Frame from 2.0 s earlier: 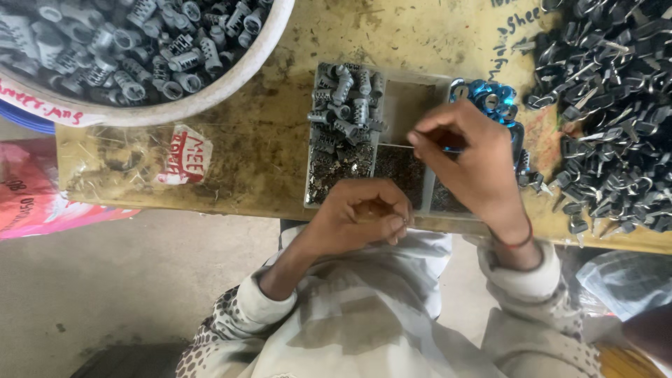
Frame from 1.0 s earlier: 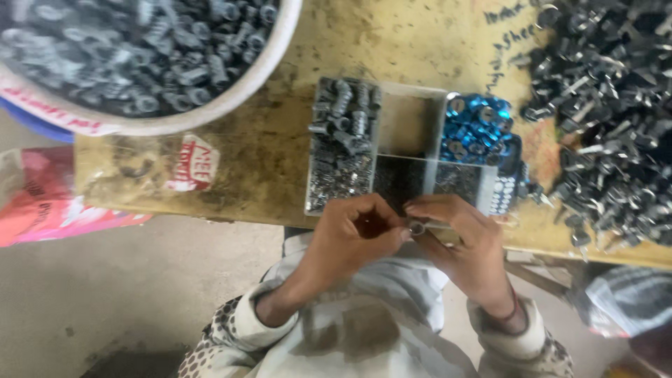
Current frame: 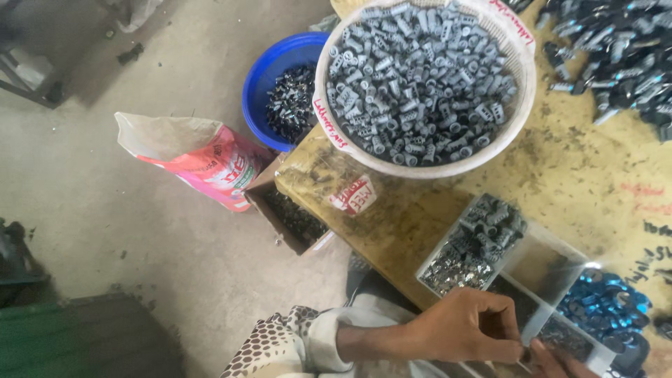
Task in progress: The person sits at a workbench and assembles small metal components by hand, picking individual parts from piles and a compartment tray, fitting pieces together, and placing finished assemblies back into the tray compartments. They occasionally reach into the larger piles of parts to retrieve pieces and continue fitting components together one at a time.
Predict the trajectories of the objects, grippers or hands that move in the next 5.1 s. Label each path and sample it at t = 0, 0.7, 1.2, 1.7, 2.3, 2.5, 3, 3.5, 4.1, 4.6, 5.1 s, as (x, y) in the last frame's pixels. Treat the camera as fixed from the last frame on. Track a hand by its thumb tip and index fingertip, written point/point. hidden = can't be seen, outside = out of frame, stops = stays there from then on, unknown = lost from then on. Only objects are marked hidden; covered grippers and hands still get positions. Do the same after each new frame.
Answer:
dark blue keypad mobile phone: (628, 357) (628, 357) (628, 357) outside outside outside outside outside stops
grey metal lock cylinder: (526, 355) (524, 344) (522, 350) (525, 351) (531, 352) (528, 351) (526, 351) (518, 359) (532, 345) (531, 332) (525, 333)
left hand: (524, 356)/(507, 351) (520, 352)/(528, 336) (515, 355)/(524, 342) (521, 358)/(527, 346) (525, 359)/(529, 348) (524, 359)/(527, 345) (518, 356)/(531, 347) (518, 369)/(526, 361) (522, 364)/(536, 344) (522, 348)/(539, 332) (511, 337)/(529, 330)
right hand: (531, 347)/(532, 325) outside outside outside outside outside outside outside outside/(477, 347) outside (533, 347)/(534, 340)

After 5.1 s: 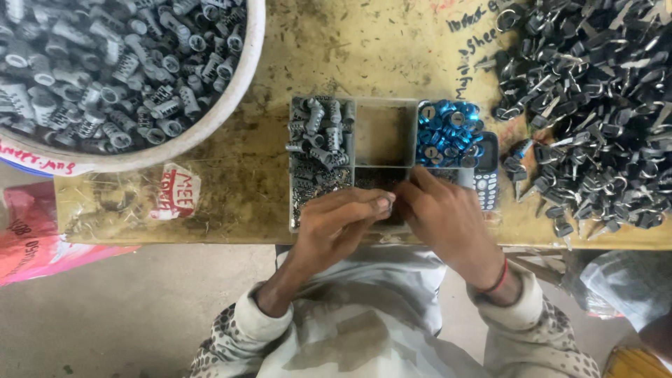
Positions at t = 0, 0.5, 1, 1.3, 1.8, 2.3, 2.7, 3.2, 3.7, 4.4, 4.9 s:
black-headed key with blue-capped cylinder: (516, 163) (516, 163) (516, 163) (516, 163) (516, 163) (516, 163) (550, 179) (407, 237) hidden hidden hidden
grey metal lock cylinder: (385, 203) (390, 207) (393, 206) (395, 208) (398, 236) (394, 253) (397, 240) (394, 243) hidden hidden hidden
shiny blue lock cap: hidden hidden hidden (448, 184) (402, 235) (400, 254) (404, 241) (401, 245) hidden hidden hidden
left hand: (379, 212)/(385, 200) (376, 220)/(388, 210) (374, 222)/(389, 211) (384, 224)/(395, 216) (381, 261)/(392, 250) (399, 259)/(400, 241) (402, 247)/(408, 227) (397, 254)/(399, 229) (342, 226)/(341, 223) (335, 222)/(324, 218) (359, 221)/(358, 213)
right hand: (404, 202)/(402, 195) (456, 184)/(458, 174) (440, 166)/(434, 154) (463, 184)/(458, 162) (414, 239)/(414, 230) (467, 234)/(466, 204) (546, 196)/(565, 177) (404, 265)/(428, 235) (464, 178)/(477, 157) (390, 214)/(389, 202) (402, 206)/(396, 203)

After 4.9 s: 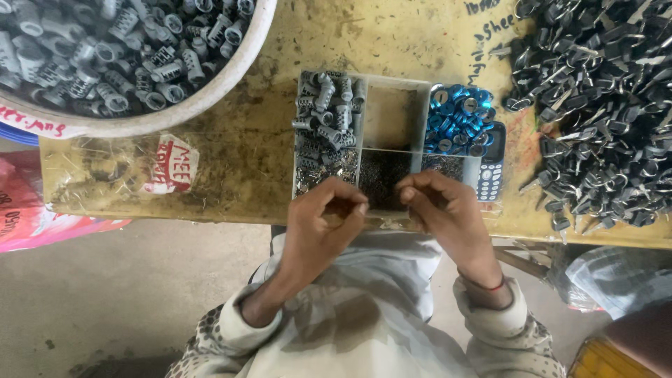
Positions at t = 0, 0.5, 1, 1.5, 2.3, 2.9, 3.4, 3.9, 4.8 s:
left hand: (363, 206)/(361, 198) (378, 193)/(381, 180) (379, 195)/(382, 185) (375, 195)/(376, 185) (375, 202)/(376, 191) (384, 203)/(387, 189) (382, 208)/(387, 194) (359, 225)/(361, 216) (350, 220)/(355, 213)
right hand: (406, 193)/(400, 190) (409, 191)/(407, 193) (404, 191)/(401, 189) (407, 191)/(407, 179) (407, 197)/(408, 191) (405, 197)/(400, 194) (405, 200)/(399, 194) (384, 233)/(391, 218) (427, 213)/(424, 188)

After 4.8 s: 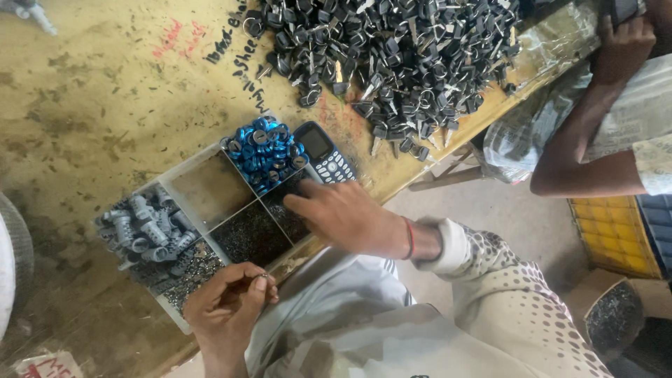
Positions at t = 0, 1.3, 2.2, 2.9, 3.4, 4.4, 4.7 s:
grey metal lock cylinder: hidden hidden hidden (270, 249) (277, 260) (283, 261) (287, 257)
left hand: (259, 278)/(259, 270) (249, 315)/(252, 303) (268, 275)/(269, 271) (257, 272)/(261, 266) (275, 272)/(277, 272) (279, 273)/(276, 266) (283, 270)/(282, 263)
right hand: (319, 219)/(300, 203) (271, 318)/(261, 310) (217, 191)/(201, 187) (289, 263)/(259, 241) (305, 246)/(270, 255) (291, 169)/(284, 161) (290, 156)/(286, 147)

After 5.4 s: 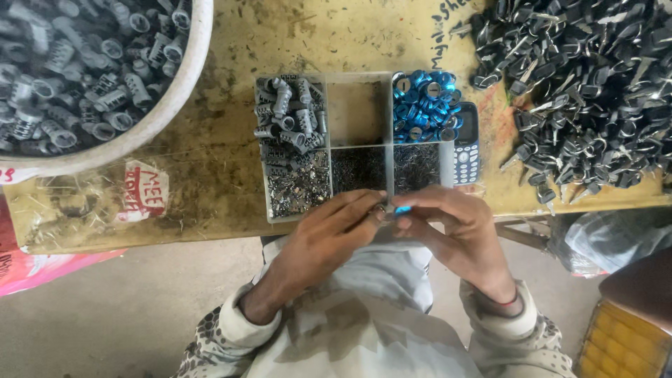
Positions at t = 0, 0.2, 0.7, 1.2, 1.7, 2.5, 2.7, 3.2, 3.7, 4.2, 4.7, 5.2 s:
black-headed key with blue-capped cylinder: hidden hidden hidden (548, 161) (530, 156) (498, 148) stops
grey metal lock cylinder: (378, 212) (385, 217) (380, 225) (374, 233) hidden hidden hidden hidden hidden hidden hidden hidden
shiny blue lock cap: (402, 210) (393, 220) (388, 227) (383, 234) hidden hidden hidden hidden hidden hidden hidden hidden
left hand: (365, 234)/(376, 218) (372, 239)/(377, 225) (380, 245)/(382, 221) (380, 236)/(384, 219) (388, 249)/(398, 226) (314, 198)/(308, 195) (313, 203)/(306, 200) (315, 202)/(319, 193) (370, 215)/(376, 198) (363, 222)/(367, 211) (360, 216)/(361, 209) (369, 218)/(375, 209)
right hand: (406, 226)/(400, 198) (406, 223)/(392, 206) (382, 234)/(387, 216) (545, 166)/(553, 152) (425, 246)/(405, 205) (384, 196)/(375, 176) (377, 192)/(375, 177) (376, 195)/(376, 183) (389, 213)/(379, 211) (395, 216)/(387, 205) (427, 178)/(426, 172) (394, 216)/(404, 210)

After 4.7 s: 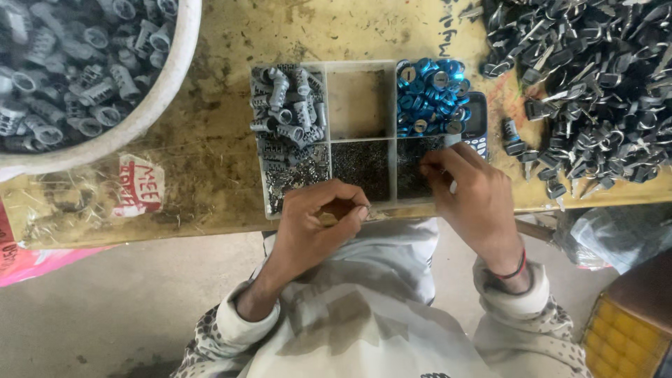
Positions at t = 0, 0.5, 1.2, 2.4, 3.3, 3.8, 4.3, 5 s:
grey metal lock cylinder: hidden hidden hidden (376, 214) (387, 224) (387, 211) (383, 206) (389, 214)
shiny blue lock cap: hidden hidden hidden hidden (461, 100) (433, 175) (417, 194) (397, 216)
left hand: (362, 211)/(363, 203) (371, 212)/(377, 203) (368, 224)/(372, 219) (363, 221)/(360, 219) (381, 245)/(385, 234) (371, 240)/(384, 219) (367, 232)/(379, 213) (379, 234)/(378, 225)
right hand: (432, 170)/(431, 164) (397, 211)/(407, 205) (386, 216)/(381, 215) (387, 209)/(373, 196) (438, 79)/(447, 78) (442, 172)/(439, 147) (433, 141)/(436, 112) (409, 216)/(396, 201)

